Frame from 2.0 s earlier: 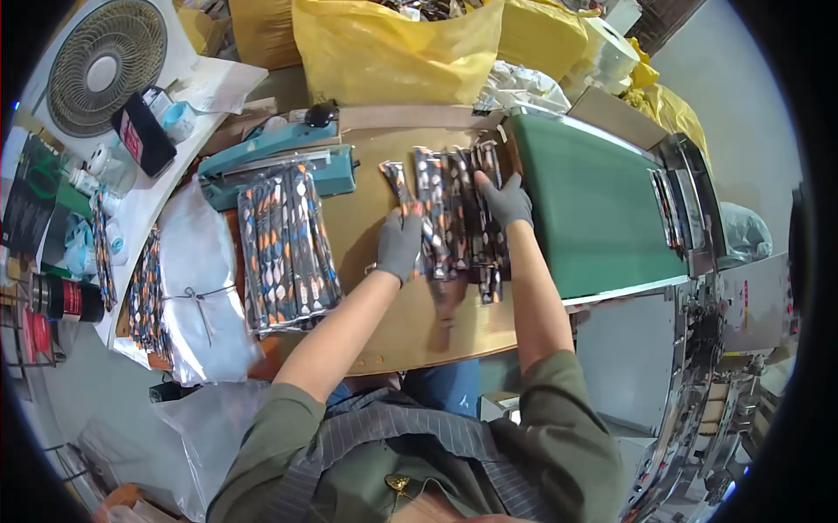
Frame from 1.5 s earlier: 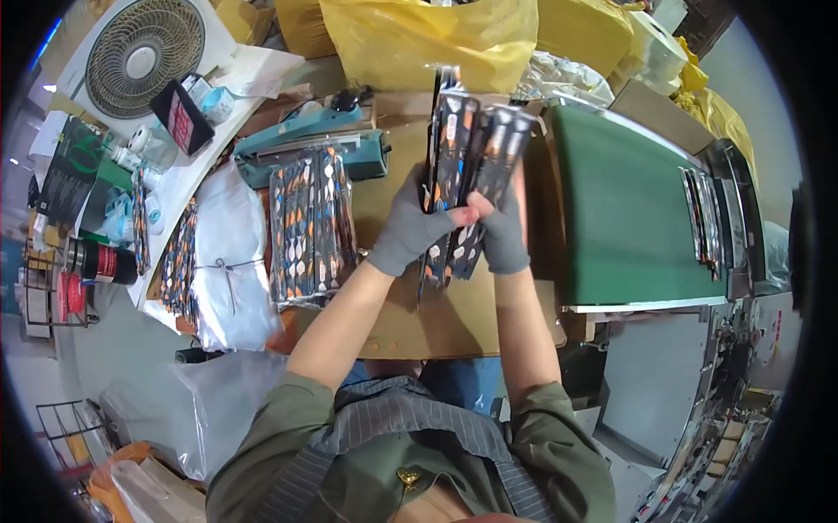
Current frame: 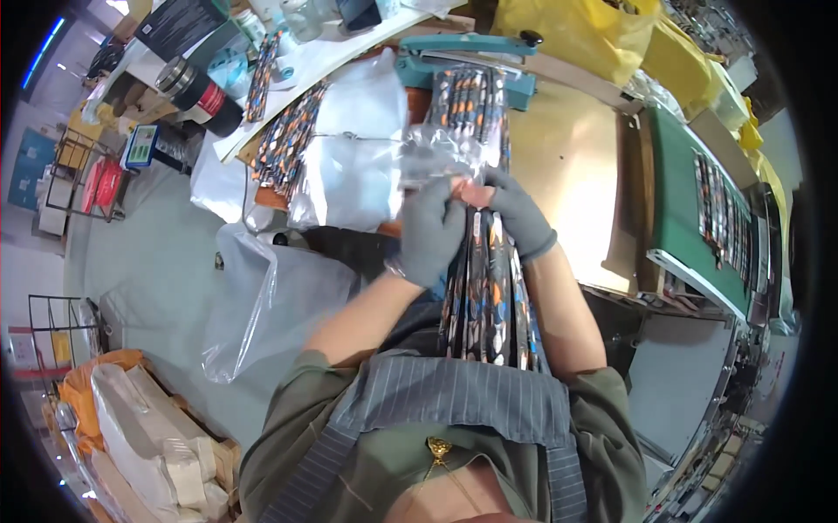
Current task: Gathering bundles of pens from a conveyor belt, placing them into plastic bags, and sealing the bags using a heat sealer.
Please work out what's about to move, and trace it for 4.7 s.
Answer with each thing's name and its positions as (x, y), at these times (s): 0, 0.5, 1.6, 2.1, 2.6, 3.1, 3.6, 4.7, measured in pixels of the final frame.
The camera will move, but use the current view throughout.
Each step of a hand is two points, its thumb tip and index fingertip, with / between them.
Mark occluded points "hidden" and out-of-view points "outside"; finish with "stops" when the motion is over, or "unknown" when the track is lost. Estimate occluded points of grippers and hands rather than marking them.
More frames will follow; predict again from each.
teal heat sealer: (465, 60) (465, 60) (465, 60) (465, 60) (465, 60) (452, 36) (458, 65) (474, 66)
bundle of patterned wrapped pens: (487, 281) (537, 299) (615, 180) (613, 187) (596, 168) (467, 124) (466, 123) (453, 206)
small clear plastic bag: (426, 160) (553, 198) (614, 191) (616, 178) (606, 153) (469, 114) (466, 115) (449, 191)
sealed pack of patterned pens: (469, 111) (469, 111) (469, 111) (469, 111) (469, 111) (469, 111) (469, 111) (461, 252)
left hand: (459, 180)/(454, 193) (573, 262)/(550, 249) (586, 124)/(578, 116) (621, 122)/(618, 109) (610, 140)/(597, 57) (478, 82)/(474, 87) (476, 91)/(475, 96) (444, 192)/(421, 178)
right hand: (469, 190)/(458, 183) (566, 203)/(539, 189) (653, 201)/(658, 195) (681, 186)/(679, 186) (656, 117)/(649, 138) outside (518, 53)/(524, 61) (491, 228)/(471, 209)

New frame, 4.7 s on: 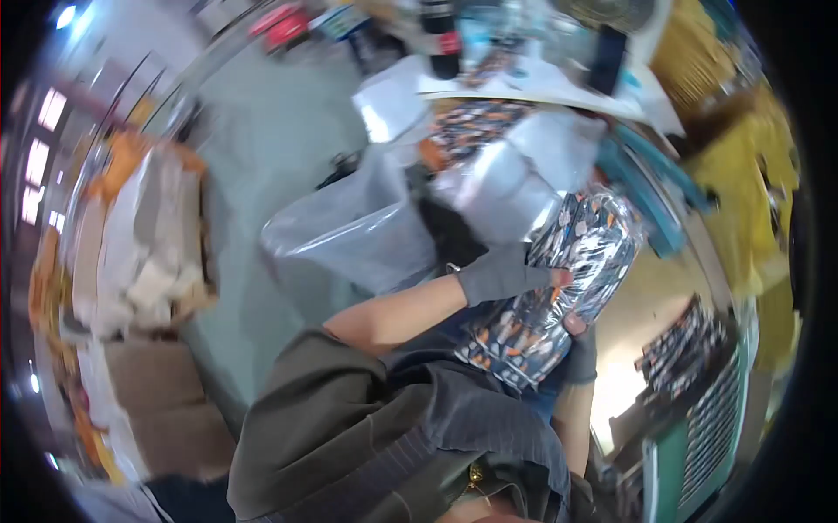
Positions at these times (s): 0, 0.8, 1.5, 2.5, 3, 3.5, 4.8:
bundle of patterned wrapped pens: (557, 281) (378, 266) hidden hidden hidden hidden hidden
small clear plastic bag: (563, 268) (378, 266) hidden hidden hidden hidden hidden
sealed pack of patterned pens: (537, 320) (369, 279) hidden hidden hidden hidden hidden
sealed pack of patterned pens: hidden (568, 234) (583, 239) (602, 244) stops
large clear plastic sack: (354, 229) (364, 257) (366, 237) (389, 226) (389, 226) (389, 226) hidden
bundle of patterned wrapped pens: (683, 353) (683, 353) (683, 353) (650, 320) (640, 303) (646, 335) (538, 353)
left hand: (564, 268)/(551, 241) (283, 262)/(299, 273) (270, 225)/(269, 242) (662, 295)/(649, 262) (661, 275)/(653, 280) (628, 361)/(657, 334) (592, 209)/(600, 224)
right hand: (569, 320)/(564, 293) (389, 253)/(381, 244) (605, 208)/(629, 190) (684, 305)/(696, 319) (670, 284)/(659, 276) (653, 339)/(679, 314) (609, 317)/(607, 305)

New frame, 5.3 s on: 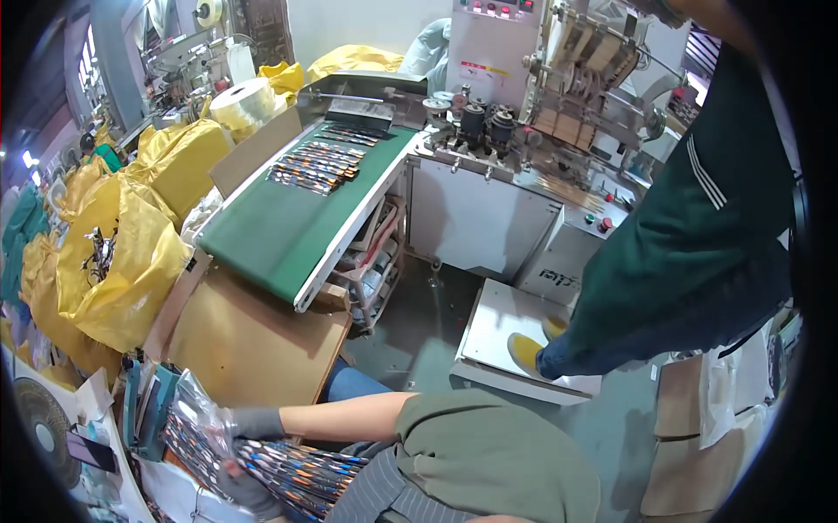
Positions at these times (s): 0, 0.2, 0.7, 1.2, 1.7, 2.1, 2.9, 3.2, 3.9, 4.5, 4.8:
teal heat sealer: (148, 408) (148, 408) (148, 408) (148, 408) (148, 408) (148, 408) (148, 408) (148, 408) (148, 408) (131, 416) (150, 414)
bundle of patterned wrapped pens: (295, 473) (296, 464) (302, 468) (310, 463) (314, 462) (316, 465) (218, 446) (181, 446) (160, 465) (170, 443) (163, 442)
small clear plastic bag: (203, 412) (256, 440) (264, 444) (272, 442) (274, 442) (285, 448) (216, 432) (196, 432) (182, 439) (191, 432) (189, 437)
left hand: (223, 463)/(235, 460) (263, 475)/(264, 459) (276, 479)/(281, 471) (287, 472)/(297, 472) (294, 473)/(305, 479) (305, 473)/(306, 471) (196, 458)/(205, 465) (173, 449)/(177, 447) (145, 429)/(149, 416) (172, 421)/(174, 418) (173, 431)/(179, 435)
right hand: (207, 429)/(206, 436) (273, 455)/(273, 464) (290, 452)/(286, 468) (295, 452)/(290, 465) (297, 451)/(295, 470) (316, 457)/(328, 466) (213, 396)/(211, 389) (191, 385)/(185, 374) (167, 415)/(173, 398) (106, 377)/(107, 359) (145, 363)/(149, 357)

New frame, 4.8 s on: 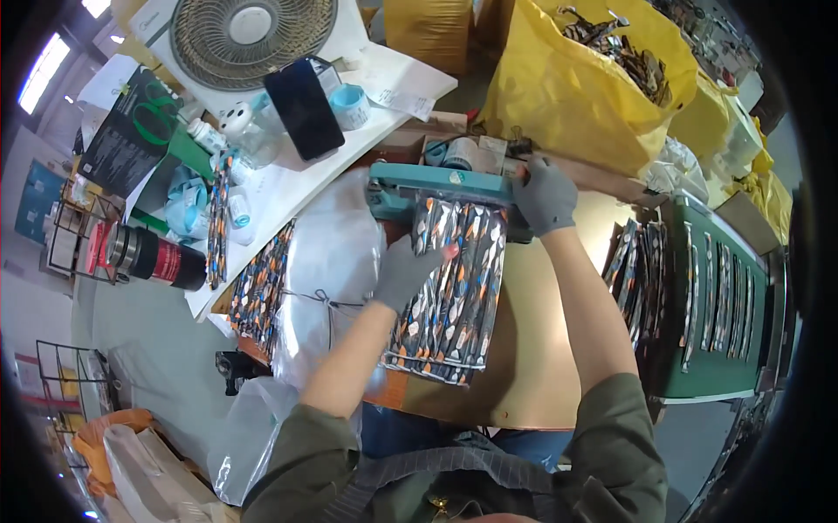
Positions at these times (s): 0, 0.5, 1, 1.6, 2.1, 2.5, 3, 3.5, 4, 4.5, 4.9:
teal heat sealer: (443, 186) (451, 187) (458, 200) stops
sealed pack of patterned pens: (429, 371) (429, 371) (369, 489) (275, 467) hidden hidden hidden hidden hidden hidden hidden
large clear plastic sack: (249, 431) (249, 431) (249, 431) (298, 436) (282, 409) (269, 443) stops
bundle of patterned wrapped pens: (449, 281) (452, 279) (397, 411) (309, 425) hidden hidden hidden hidden hidden hidden hidden
small clear plastic bag: (450, 271) (453, 270) (394, 398) (309, 425) hidden hidden hidden hidden hidden hidden hidden
bundle of patterned wrapped pens: (639, 277) (639, 277) (639, 277) (639, 277) (639, 277) (628, 288) (617, 274) (562, 305) (539, 351) (481, 455) (465, 451)
left hand: (450, 250)/(439, 244) (442, 262)/(427, 256) (379, 427)/(361, 395) (227, 479)/(240, 484) (222, 463)/(233, 473) (186, 446)/(190, 437) (555, 284)/(544, 278) (585, 271)/(560, 280) (531, 401)/(535, 304) (469, 434)/(476, 392) (317, 328)/(323, 327)
right hand: (522, 169)/(530, 172) (522, 179)/(553, 167) (442, 421)/(421, 383) (312, 429)/(303, 418) (281, 378)/(252, 352) (654, 245)/(676, 233) (615, 271)/(656, 248) (585, 293)/(572, 284) (543, 407)/(579, 313) (481, 424)/(467, 415) (455, 400)/(435, 385)

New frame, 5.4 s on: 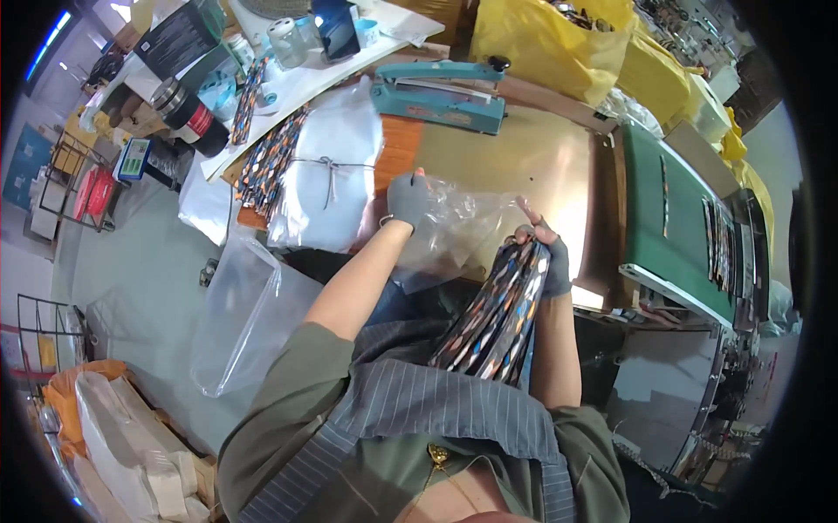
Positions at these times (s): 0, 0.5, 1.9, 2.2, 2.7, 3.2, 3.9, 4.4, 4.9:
teal heat sealer: (439, 94) (439, 94) (439, 94) (439, 94) (439, 94) (421, 75) (435, 90) (444, 94) (444, 94)
bundle of patterned wrapped pens: (498, 311) (489, 302) (504, 166) (459, 161) (469, 161) (433, 157) (431, 167) (419, 178) (417, 175)
small clear plastic bag: (456, 233) (473, 204) (501, 163) (465, 161) (469, 154) (435, 155) (432, 164) (418, 176) (418, 174)
small clear plastic bag: hidden hidden (578, 165) (539, 199) (531, 213) (531, 213) (531, 213) (509, 221) (494, 255)
left hand: (425, 170)/(426, 183) (482, 245)/(476, 253) (489, 107)/(485, 110) (505, 96)/(505, 101) (471, 172)/(454, 151) (440, 122)/(434, 124) (439, 135)/(433, 139) (466, 166)/(449, 121) (533, 217)/(510, 171)
right hand: (542, 230)/(518, 202) (523, 224)/(490, 230) (601, 116)/(602, 133) (555, 177)/(565, 167) (495, 93)/(495, 112) (468, 44)/(482, 43) (485, 94)/(506, 82) (541, 204)/(525, 204) (558, 182)/(549, 190)

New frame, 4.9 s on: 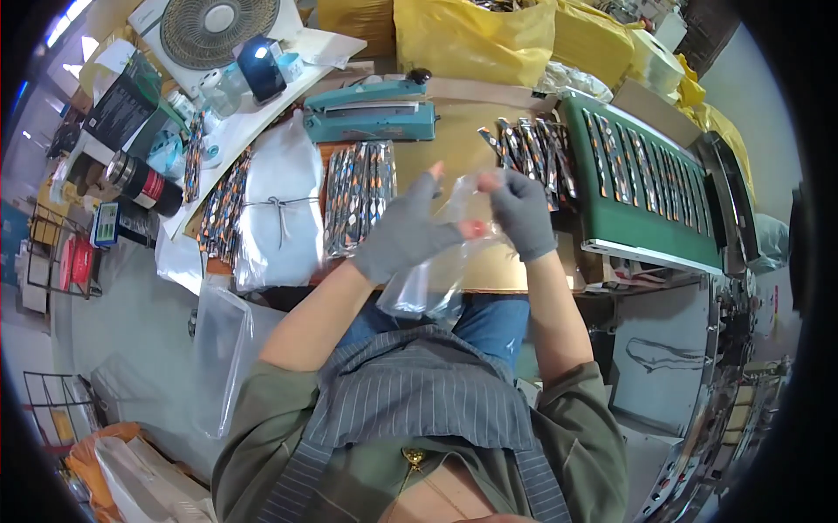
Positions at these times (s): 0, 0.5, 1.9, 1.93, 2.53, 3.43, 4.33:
small clear plastic bag: (439, 261) (442, 223) (370, 182) (370, 182) (370, 182) (370, 182) (372, 168)
bundle of patterned wrapped pens: (534, 157) (534, 157) (524, 167) (516, 167) (491, 176) (447, 190) (423, 312)
left hand: (464, 219)/(437, 176) (415, 204)/(403, 216) (428, 168)/(414, 157) (431, 168)/(415, 157) (451, 164)/(431, 154) (417, 196)/(407, 153) (419, 205)/(431, 181)
right hand: (487, 176)/(482, 186) (496, 210)/(487, 208) (525, 163)/(559, 143) (522, 162)/(551, 143) (508, 148)/(533, 152) (443, 202)/(461, 129) (394, 220)/(378, 204)

